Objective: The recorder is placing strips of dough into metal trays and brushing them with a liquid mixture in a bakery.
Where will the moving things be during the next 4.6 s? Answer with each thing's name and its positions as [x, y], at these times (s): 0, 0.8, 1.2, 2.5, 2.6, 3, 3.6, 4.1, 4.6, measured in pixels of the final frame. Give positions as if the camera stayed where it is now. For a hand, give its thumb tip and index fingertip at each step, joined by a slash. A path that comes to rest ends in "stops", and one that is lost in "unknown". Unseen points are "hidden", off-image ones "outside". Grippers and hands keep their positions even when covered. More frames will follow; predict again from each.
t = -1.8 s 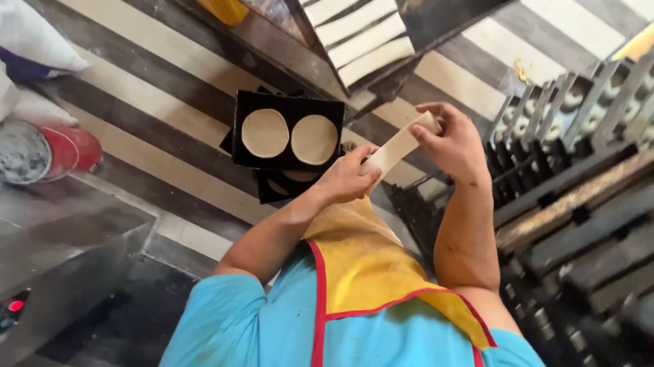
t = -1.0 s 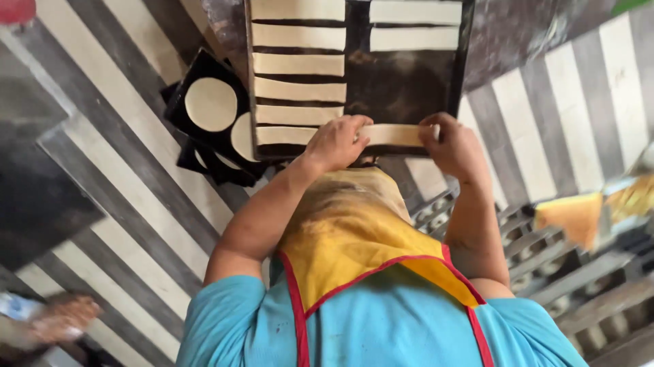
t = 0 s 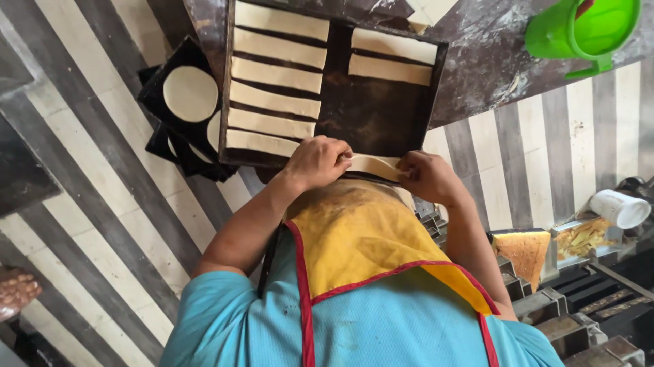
stack of dough strips: [374, 168] [367, 162] [367, 162] [367, 162] [367, 162] [367, 162] [367, 162] [372, 162] [392, 164]
dough strip: [374, 162] [384, 87] stops
dough strip: hidden hidden [368, 158] [385, 112] [382, 111] stops
dough strip: hidden hidden hidden hidden hidden [368, 160] [373, 137] [378, 141] [378, 141]
left hand: [348, 162]/[343, 157] [346, 106]/[344, 91] [337, 154]/[332, 151] [345, 109]/[354, 107] [342, 118]/[349, 111] [337, 154]/[341, 145] [341, 136]/[346, 125] [334, 152]/[335, 142] [372, 146]/[367, 143]
right hand: [402, 175]/[405, 168] [407, 125]/[414, 107] [400, 167]/[402, 161] [416, 132]/[426, 110] [411, 139]/[419, 117] [400, 158]/[398, 148] [407, 147]/[405, 136] [404, 170]/[405, 171] [455, 181]/[455, 176]

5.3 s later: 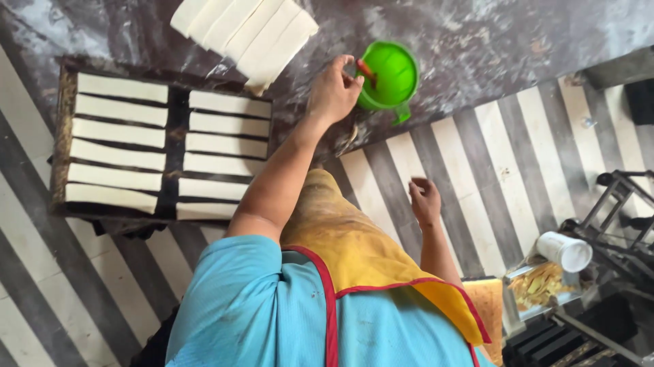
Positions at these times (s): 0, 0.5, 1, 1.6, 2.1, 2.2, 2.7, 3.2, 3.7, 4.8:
green plastic jug: [386, 76] [383, 74] [395, 80] [392, 80] [376, 89] stops
red-handled pastry brush: [366, 71] [396, 100] [429, 131] [359, 129] [259, 174] [207, 187] [207, 188] [250, 209] [206, 212] [354, 112]
left hand: [362, 79]/[355, 63] [409, 107]/[408, 103] [424, 134]/[424, 130] [351, 130]/[349, 130] [262, 172]/[262, 168] [214, 180]/[214, 175] [211, 172]/[217, 173] [232, 213]/[236, 208] [221, 211]/[226, 209] [226, 172]/[190, 177]
right hand: [411, 183]/[413, 180] [399, 131]/[392, 124] [404, 132]/[393, 131] [404, 126]/[392, 125] [411, 115]/[423, 89] [401, 116]/[422, 86] [392, 108]/[418, 89] [401, 100]/[429, 88] [397, 100]/[424, 87] [381, 134]/[379, 130]

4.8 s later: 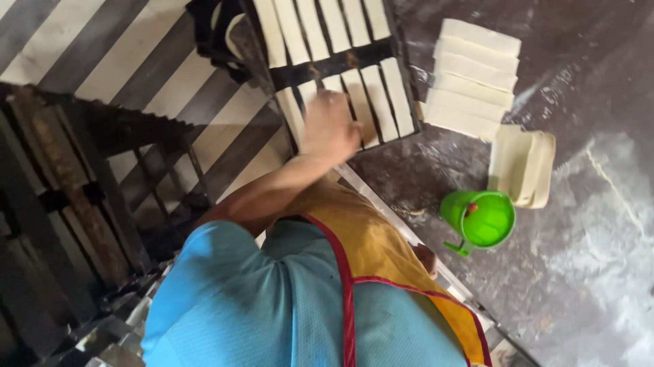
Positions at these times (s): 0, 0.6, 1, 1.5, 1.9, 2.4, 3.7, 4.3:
dark metal baking tray: [332, 63] [317, 77] [256, 133] [203, 148] [189, 131] [152, 136] hidden hidden
left hand: [358, 124]/[343, 95] [267, 161]/[269, 156] [238, 238]/[236, 222] [212, 231]/[216, 224] [184, 219]/[190, 214] [235, 269]/[241, 264] [357, 201]/[358, 193] [391, 264]/[381, 245]
right hand: [428, 235]/[431, 232] [409, 135]/[416, 126] [327, 164]/[316, 145] [262, 192]/[242, 173] [233, 181]/[213, 161] [168, 190]/[163, 186] [372, 223]/[369, 223] [387, 270]/[381, 271]

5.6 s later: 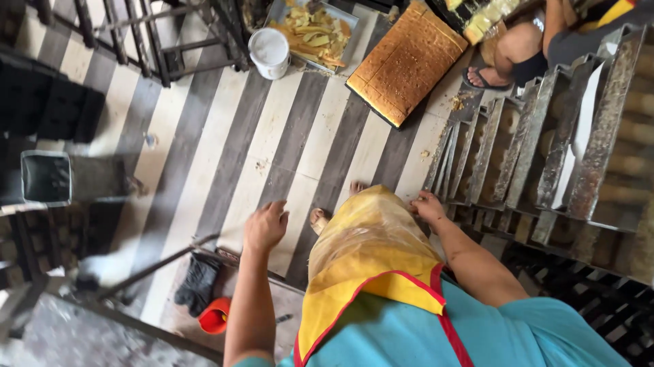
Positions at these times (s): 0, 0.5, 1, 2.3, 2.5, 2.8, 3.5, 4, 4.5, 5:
black metal baking tray: hidden hidden hidden outside outside outside [359, 130] [413, 231] [446, 285] outside
stained dark metal baking tray: hidden hidden hidden hidden hidden outside [364, 199] [317, 305] outside outside
left hand: [286, 213]/[283, 202] [338, 102]/[340, 95] [337, 24]/[337, 27] outside outside outside [340, 62]/[350, 78] [373, 157]/[413, 172] [445, 199]/[479, 227] [388, 321]/[391, 350]
right hand: [413, 200]/[416, 191] [423, 173]/[420, 172] [405, 159]/[401, 162] [338, 186]/[335, 193] [327, 170]/[323, 177] [338, 141]/[334, 147] [315, 188]/[318, 193] [272, 264]/[275, 289] [213, 301]/[200, 331] [67, 309]/[50, 332]

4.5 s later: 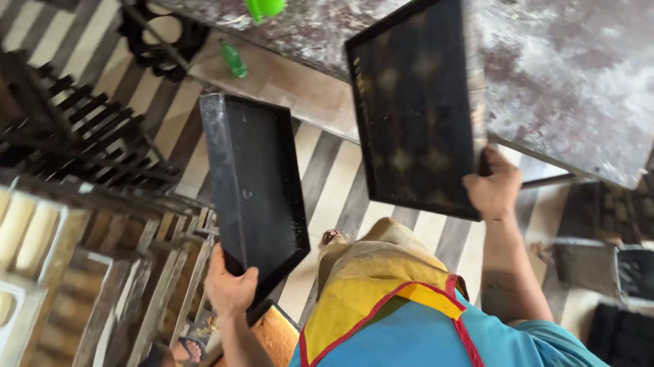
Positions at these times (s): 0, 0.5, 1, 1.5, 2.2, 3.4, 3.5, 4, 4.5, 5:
green plastic jug: [265, 7] [265, 7] [265, 7] [265, 7] [265, 7] outside outside outside stops
black metal baking tray: [255, 194] [354, 92] [407, 46] [428, 48] outside stops
stained dark metal baking tray: [419, 107] [595, 96] [624, 134] [598, 152] [446, 43] hidden hidden hidden hidden [435, 38]
left hand: [249, 265]/[221, 239] [304, 147]/[302, 120] [360, 88]/[364, 75] [380, 75]/[369, 74] [359, 38]/[362, 31] outside outside [219, 28]/[215, 31] [220, 59]/[219, 58] [266, 26]/[261, 8]
right hand: [469, 176]/[481, 149] [615, 194]/[630, 176] outside [570, 221]/[595, 220] [455, 110]/[475, 95] outside outside outside outside outside

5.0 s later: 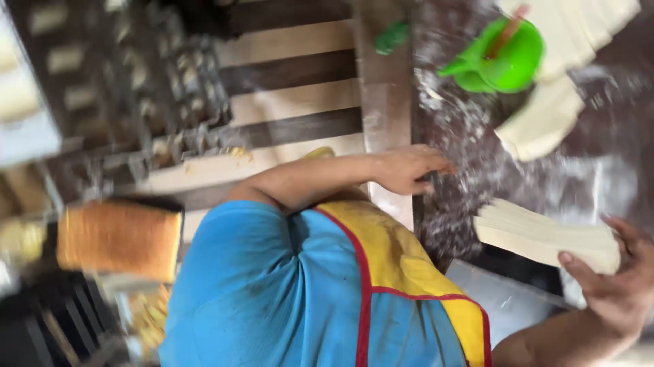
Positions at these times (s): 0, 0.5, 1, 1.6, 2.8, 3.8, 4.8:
stack of dough strips: [547, 240] [428, 290] outside [443, 362] outside stops
dough strip: hidden hidden hidden hidden [473, 360] outside outside
left hand: [428, 191]/[449, 171] [411, 277]/[403, 277] [458, 366]/[448, 360] [421, 357]/[426, 324] [501, 347]/[506, 342] [495, 344]/[506, 337] outside/[520, 356]
right hand: [567, 253]/[608, 234] [445, 303]/[456, 291] outside/[481, 363] outside/[480, 362] outside outside outside

